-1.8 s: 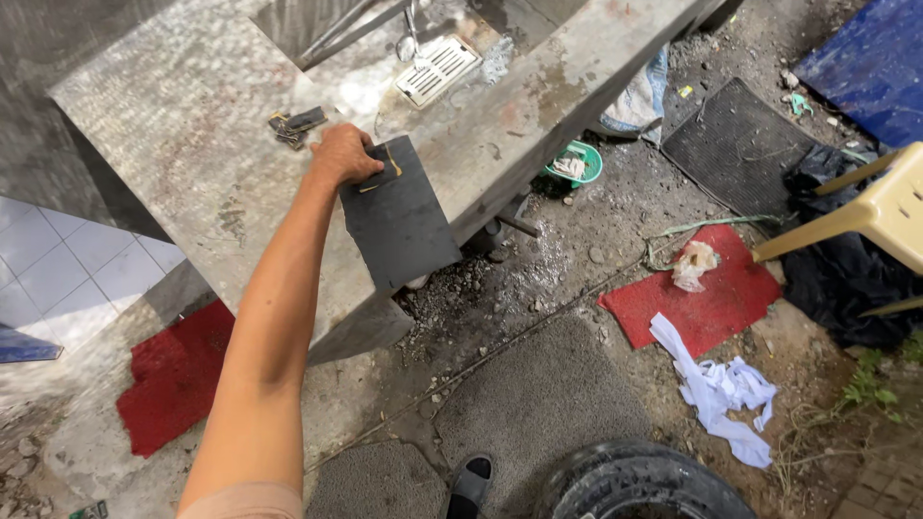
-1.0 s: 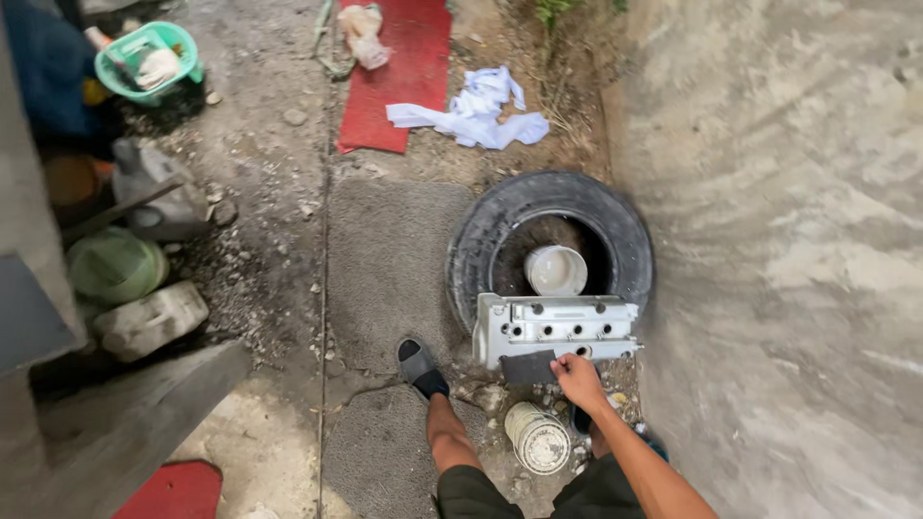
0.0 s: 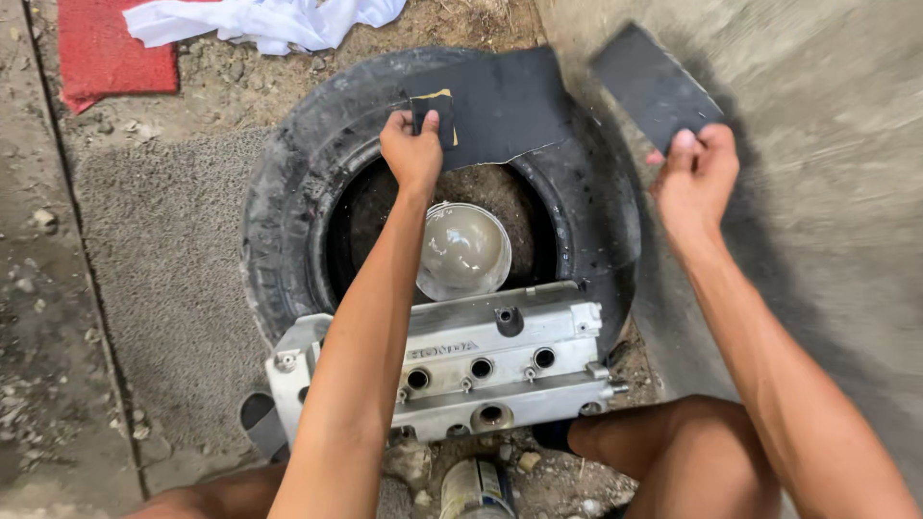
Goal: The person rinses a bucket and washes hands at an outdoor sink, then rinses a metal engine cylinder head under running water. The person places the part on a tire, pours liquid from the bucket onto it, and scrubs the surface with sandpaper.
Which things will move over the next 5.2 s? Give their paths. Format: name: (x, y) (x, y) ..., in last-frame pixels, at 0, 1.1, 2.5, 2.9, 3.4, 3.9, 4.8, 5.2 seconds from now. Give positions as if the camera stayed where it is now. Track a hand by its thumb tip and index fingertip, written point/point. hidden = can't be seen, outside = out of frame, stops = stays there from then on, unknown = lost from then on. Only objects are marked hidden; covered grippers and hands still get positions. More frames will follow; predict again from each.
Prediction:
large dark sandpaper sheet: (493, 108) (464, 100) stops
small folded sandpaper piece: (434, 118) (425, 241) (451, 329) (450, 337) (389, 336) (359, 330) (349, 338) (367, 355)
sandpaper strip with yellow back: (656, 87) (514, 117) (514, 117) (514, 117) (518, 78) (562, 14) (509, 72) (503, 92)
left hand: (436, 100)/(427, 110) (406, 280)/(417, 208) (423, 331)/(416, 336) (429, 361)/(416, 343) (374, 363)/(361, 350) (341, 358)/(347, 316) (323, 354)/(318, 334) (354, 376)/(345, 355)
right hand: (674, 134)/(684, 136) (437, 252)/(446, 239) (452, 319)/(461, 304) (467, 312)/(458, 302) (539, 117)/(558, 78) (569, 29)/(579, 26) (543, 109)/(536, 54) (424, 241)/(420, 231)

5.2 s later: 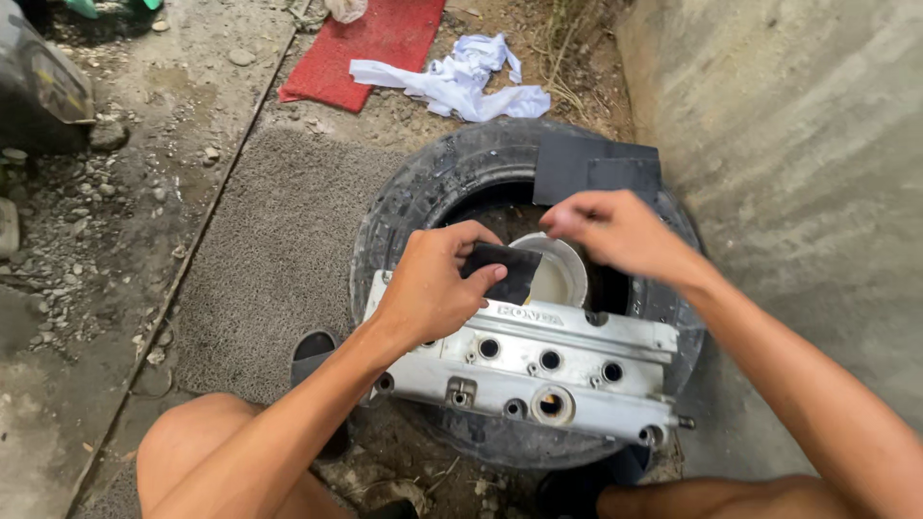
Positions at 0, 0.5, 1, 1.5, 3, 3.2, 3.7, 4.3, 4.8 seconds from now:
small folded sandpaper piece: (505, 272) (532, 317) (490, 257) (375, 232) (394, 231) stops
small white block: hidden hidden (606, 273) hidden hidden hidden hidden (546, 293) hidden
left hand: (503, 270)/(501, 254) (525, 292)/(524, 289) (475, 239)/(471, 230) (381, 230)/(382, 221) (484, 283)/(502, 248) (480, 291)/(496, 251) (497, 285)/(512, 239) (472, 263)/(473, 291) (639, 430)/(648, 386)
right hand: (564, 221)/(555, 222) (553, 300)/(555, 297) (580, 283)/(578, 267) (645, 260)/(631, 282) (485, 282)/(491, 241) (485, 281)/(499, 243) (502, 269)/(504, 234) (527, 276)/(518, 300) (619, 274)/(604, 285)

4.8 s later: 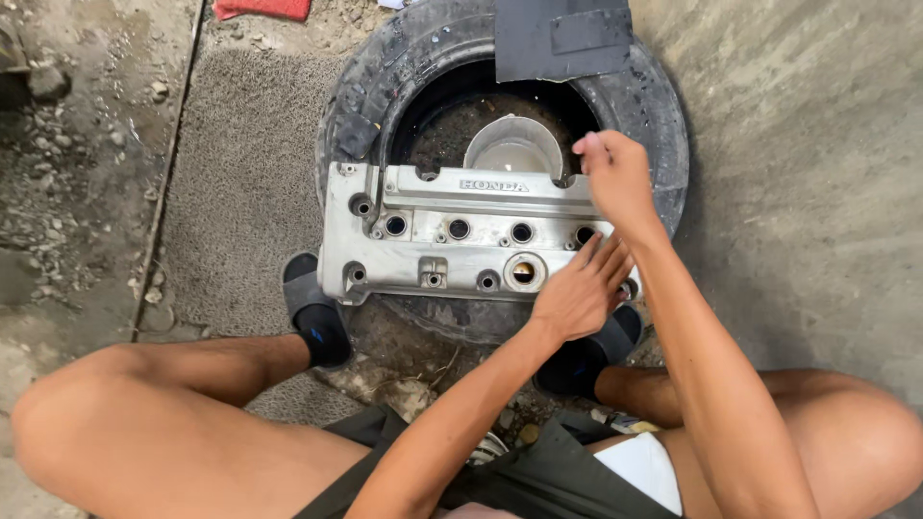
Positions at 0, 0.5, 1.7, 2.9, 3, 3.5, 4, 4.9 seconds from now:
silver Honda engine valve cover: (483, 235) (483, 235) (528, 205) (499, 195) stops
left hand: (619, 292)/(626, 248) (419, 273)/(398, 223) (404, 209)/(365, 184) (385, 176)/(342, 145) (409, 167)/(389, 142) (385, 184)/(408, 169) (283, 223)/(314, 226) (365, 198)/(374, 174)
right hand: (586, 133)/(574, 152) (558, 137)/(549, 170) (640, 192)/(671, 209) (650, 145)/(662, 149) (620, 127)/(619, 133) (396, 197)/(388, 172) (332, 205)/(346, 146) (456, 230)/(460, 185)

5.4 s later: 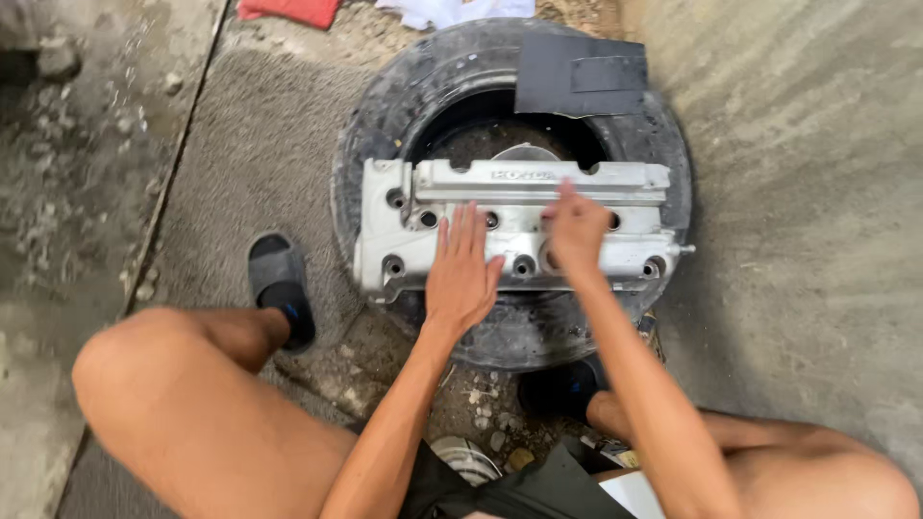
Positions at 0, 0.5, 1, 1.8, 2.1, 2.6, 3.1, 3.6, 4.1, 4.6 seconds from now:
small white block: hidden (712, 213) (708, 197) (713, 223) (714, 233) (677, 222) (640, 210) (603, 199) hidden hidden
left hand: (510, 254)/(487, 207) (653, 278)/(674, 239) (555, 282)/(562, 234) (463, 300)/(511, 296) (570, 296)/(622, 294) (563, 297)/(614, 291) (541, 302)/(588, 294) (369, 290)/(412, 278) (382, 236)/(370, 206) (371, 213)/(386, 196)
right hand: (567, 180)/(559, 217) (702, 193)/(696, 191) (738, 181)/(715, 180) (735, 196)/(705, 213) (737, 207)/(727, 199) (731, 207)/(717, 196) (756, 196)/(730, 220) (593, 181)/(578, 193) (416, 219)/(408, 203) (370, 195)/(366, 186)

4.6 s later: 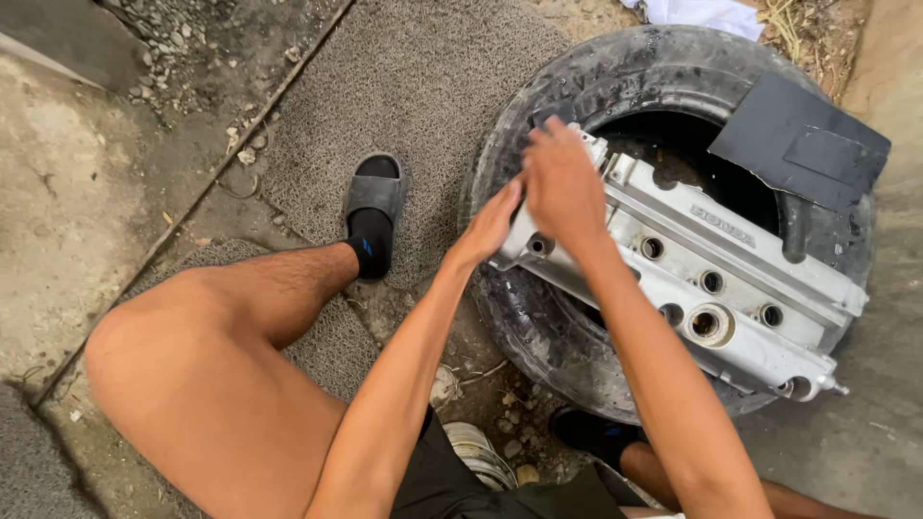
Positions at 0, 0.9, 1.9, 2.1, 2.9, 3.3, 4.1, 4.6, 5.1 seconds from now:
small white block: hidden hidden hidden (788, 250) outside outside (882, 285) hidden hidden
left hand: (514, 182)/(529, 168) (505, 197)/(521, 180) (607, 251)/(619, 226) (701, 330)/(705, 279) (720, 360)/(722, 316) (760, 406)/(783, 376) (687, 361)/(723, 312) (562, 240)/(575, 197) (674, 326)/(693, 279)
right hand: (532, 168)/(530, 156) (525, 234)/(527, 200) (620, 255)/(626, 250) (822, 234)/(769, 250) outside/(896, 274) outside/(885, 295) (922, 259)/(868, 278) (802, 241)/(767, 257) (747, 229)/(721, 255)

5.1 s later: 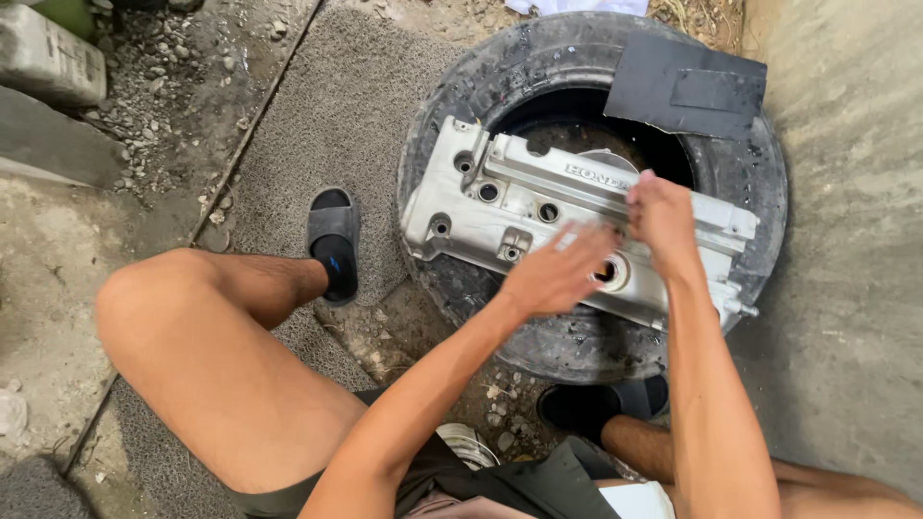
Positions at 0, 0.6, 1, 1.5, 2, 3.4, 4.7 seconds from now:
small folded sandpaper piece: (466, 107) (466, 107) (466, 107) (466, 127) (668, 93) (698, 213) (780, 209)
small white block: hidden (423, 181) (423, 182) (422, 183) (418, 137) (440, 113) (440, 113)
left hand: (599, 279)/(606, 231) (410, 164)/(421, 159) (388, 167)/(406, 170) (432, 171)/(438, 166) (426, 140)/(423, 111) (577, 198)/(582, 148) (576, 167)/(575, 156)
right hand: (646, 175)/(632, 205) (449, 197)/(462, 148) (439, 211)/(431, 183) (450, 142)/(483, 130) (655, 113)/(661, 77) (692, 213)/(687, 200) (766, 210)/(785, 217)

